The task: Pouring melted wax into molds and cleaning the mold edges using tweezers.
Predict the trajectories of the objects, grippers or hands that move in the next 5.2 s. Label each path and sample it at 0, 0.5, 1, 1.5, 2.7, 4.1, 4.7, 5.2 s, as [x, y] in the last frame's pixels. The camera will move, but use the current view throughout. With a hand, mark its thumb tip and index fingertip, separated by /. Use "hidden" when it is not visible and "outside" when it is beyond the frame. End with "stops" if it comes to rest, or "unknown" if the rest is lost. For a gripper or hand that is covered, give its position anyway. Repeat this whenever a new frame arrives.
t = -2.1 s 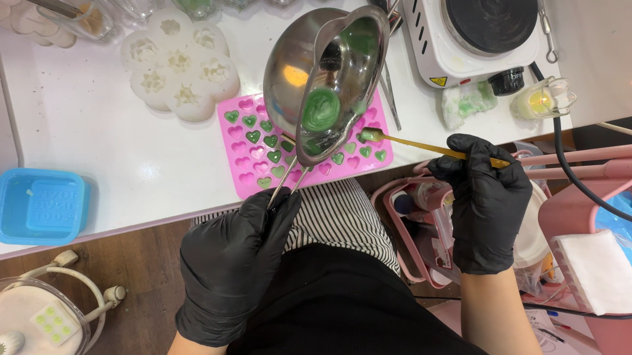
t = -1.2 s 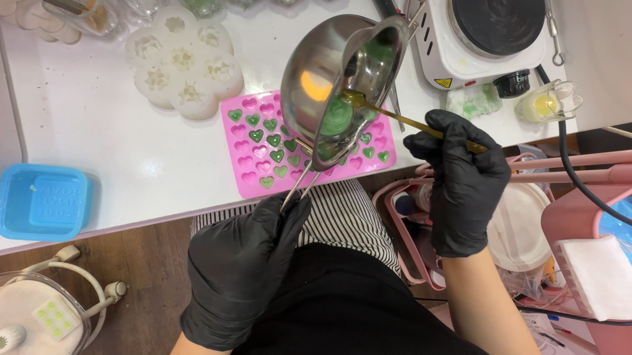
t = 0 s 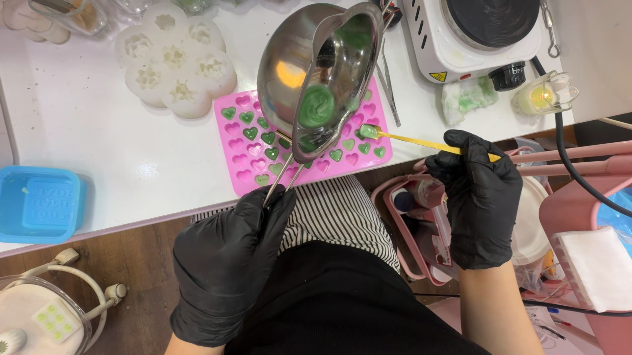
stainless steel melting pot: [319, 77] [312, 75] [309, 77] [326, 81] [303, 70] [295, 66] [296, 68] [306, 69]
long gold spoon: [429, 144] [419, 137] [422, 126] [391, 120] [427, 135] [416, 130] [426, 135] [428, 126]
left hand: [283, 206]/[270, 189] [279, 207]/[266, 188] [276, 208]/[262, 188] [285, 211]/[273, 189] [277, 206]/[260, 191] [271, 203]/[254, 189] [271, 203]/[251, 186] [273, 201]/[256, 184]
right hand: [477, 145]/[455, 137] [463, 135]/[446, 130] [471, 126]/[452, 118] [430, 118]/[411, 112] [467, 139]/[455, 130] [465, 131]/[442, 124] [468, 139]/[458, 129] [478, 127]/[460, 119]

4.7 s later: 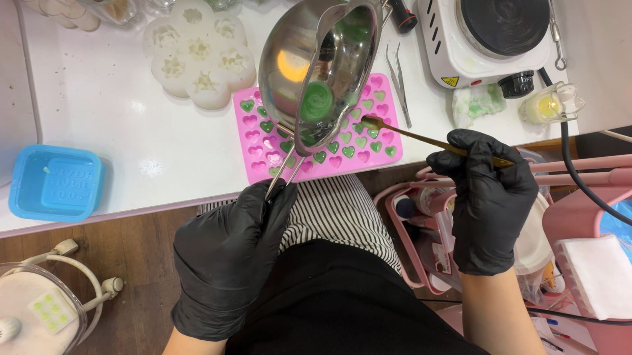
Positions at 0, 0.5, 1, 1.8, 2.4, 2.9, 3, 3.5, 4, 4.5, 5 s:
stainless steel melting pot: [319, 72] [328, 74] [346, 82] [336, 67] [332, 70] [345, 76] [352, 80] [353, 78] [329, 66] [332, 66] [342, 74]
long gold spoon: [434, 143] [436, 135] [401, 127] [435, 138] [443, 147] [433, 123] [419, 119] [411, 129] [437, 140] [441, 146] [411, 121]
left hand: [287, 200]/[269, 182] [289, 199]/[273, 181] [302, 206]/[290, 190] [299, 191]/[284, 181] [296, 195]/[282, 182] [304, 199]/[291, 184] [305, 201]/[294, 185] [311, 204]/[300, 189] [299, 193]/[283, 185] [299, 195]/[283, 183] [306, 200]/[292, 187]
right hand: [475, 148]/[465, 138] [484, 137]/[467, 129] [438, 127]/[418, 120] [485, 142]/[463, 133] [478, 154]/[471, 142] [480, 128]/[462, 120] [461, 126]/[447, 116] [456, 131]/[438, 124] [483, 144]/[465, 134] [479, 152]/[471, 142] [453, 124]/[439, 115]

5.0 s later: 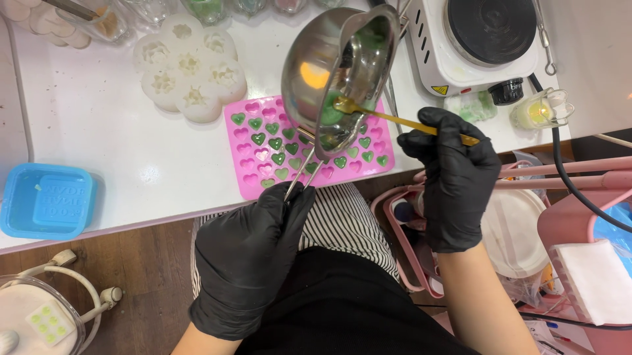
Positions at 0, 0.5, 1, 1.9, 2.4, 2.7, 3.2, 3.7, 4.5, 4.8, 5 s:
stainless steel melting pot: [339, 78] [333, 75] [324, 72] [335, 80] [319, 70] [318, 68] [325, 69] [322, 67] [318, 69] [305, 65] [299, 65]
long gold spoon: [407, 122] [429, 136] [437, 151] [405, 128] [432, 142] [435, 146] [416, 107] [383, 107] [394, 108] [411, 121] [419, 134]
left hand: [305, 202]/[292, 190] [301, 198]/[284, 189] [294, 197]/[281, 185] [300, 201]/[287, 191] [291, 195]/[278, 185] [290, 196]/[276, 182] [291, 194]/[279, 178] [288, 191]/[275, 179] [287, 190]/[276, 177] [281, 191]/[270, 177] [278, 189]/[262, 175]
right hand: [448, 124]/[434, 116] [476, 137]/[459, 129] [467, 157]/[464, 145] [450, 128]/[431, 121] [473, 146]/[458, 137] [470, 152]/[462, 143] [464, 109]/[448, 102] [420, 100]/[404, 97] [440, 99]/[420, 96] [462, 113]/[440, 110] [465, 129]/[447, 125]

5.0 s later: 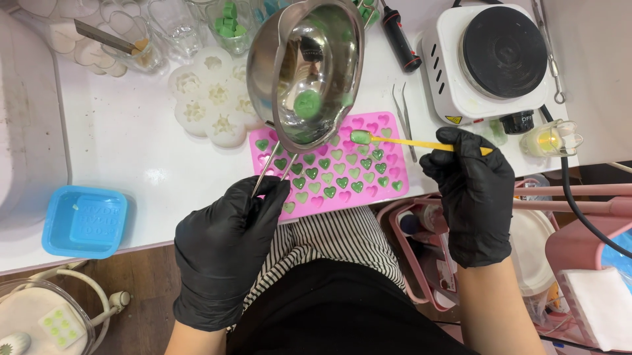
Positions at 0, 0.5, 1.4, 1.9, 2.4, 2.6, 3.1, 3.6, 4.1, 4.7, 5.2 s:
stainless steel melting pot: [306, 75] [306, 73] [337, 85] [320, 89] [317, 85] [327, 91] [355, 103] [369, 110] [377, 110] [386, 115] [382, 114]
long gold spoon: [422, 144] [423, 153] [393, 124] [406, 137] [426, 156] [424, 164] [418, 159] [421, 164] [424, 166] [417, 170] [424, 155]
left hand: [282, 194]/[267, 180] [280, 194]/[265, 181] [298, 198]/[284, 186] [289, 200]/[276, 186] [287, 204]/[273, 188] [290, 203]/[276, 192] [298, 211]/[285, 201] [292, 213]/[293, 186] stops
right hand: [468, 141]/[450, 137] [458, 157]/[451, 148] [426, 124]/[410, 117] [450, 135]/[431, 130] [460, 162]/[453, 150] [454, 171]/[451, 160] [448, 172]/[444, 157] [440, 175]/[436, 158] [441, 179]/[438, 158] [428, 184]/[427, 164] [447, 162]/[439, 148]

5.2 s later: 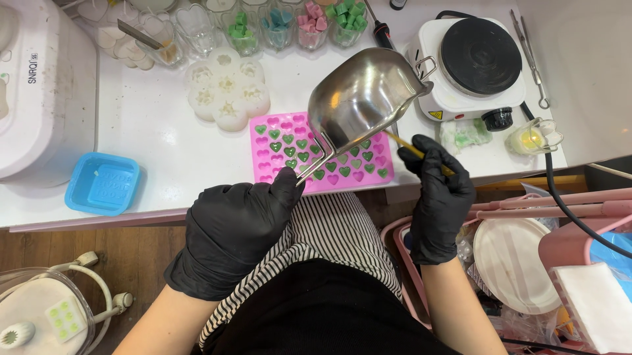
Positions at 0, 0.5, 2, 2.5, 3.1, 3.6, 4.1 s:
stainless steel melting pot: [364, 99] [357, 94] [355, 91] [355, 92] [354, 86] [353, 87] [349, 84]
left hand: [288, 188]/[289, 161] [286, 188]/[288, 159] [287, 189]/[292, 159] [288, 188]/[292, 164] [288, 186]/[289, 163] [288, 189]/[285, 168] [290, 186]/[280, 172]
right hand: [431, 153]/[425, 141] [438, 163]/[436, 148] [438, 169]/[434, 158] stops

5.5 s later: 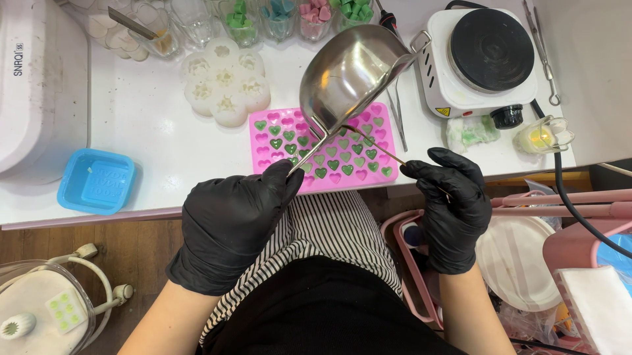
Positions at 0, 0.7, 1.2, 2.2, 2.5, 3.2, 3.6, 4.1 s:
stainless steel melting pot: [352, 78] [350, 76] [344, 72] [334, 71] [435, 77] [526, 81] [539, 84] [547, 84]
long gold spoon: [397, 159] [402, 160] [408, 159] [493, 140] [592, 171] [607, 193] [624, 190] outside
left hand: [294, 178]/[286, 165] [293, 175]/[279, 166] [289, 174]/[274, 163] [289, 174]/[301, 169] [363, 178]/[378, 181] [472, 171]/[475, 177] [498, 176]/[501, 175] [524, 195]/[524, 175]
right hand: [415, 180]/[418, 168] [420, 179]/[427, 170] [426, 171]/[436, 163] [537, 151]/[533, 139] outside outside/[627, 221] outside outside

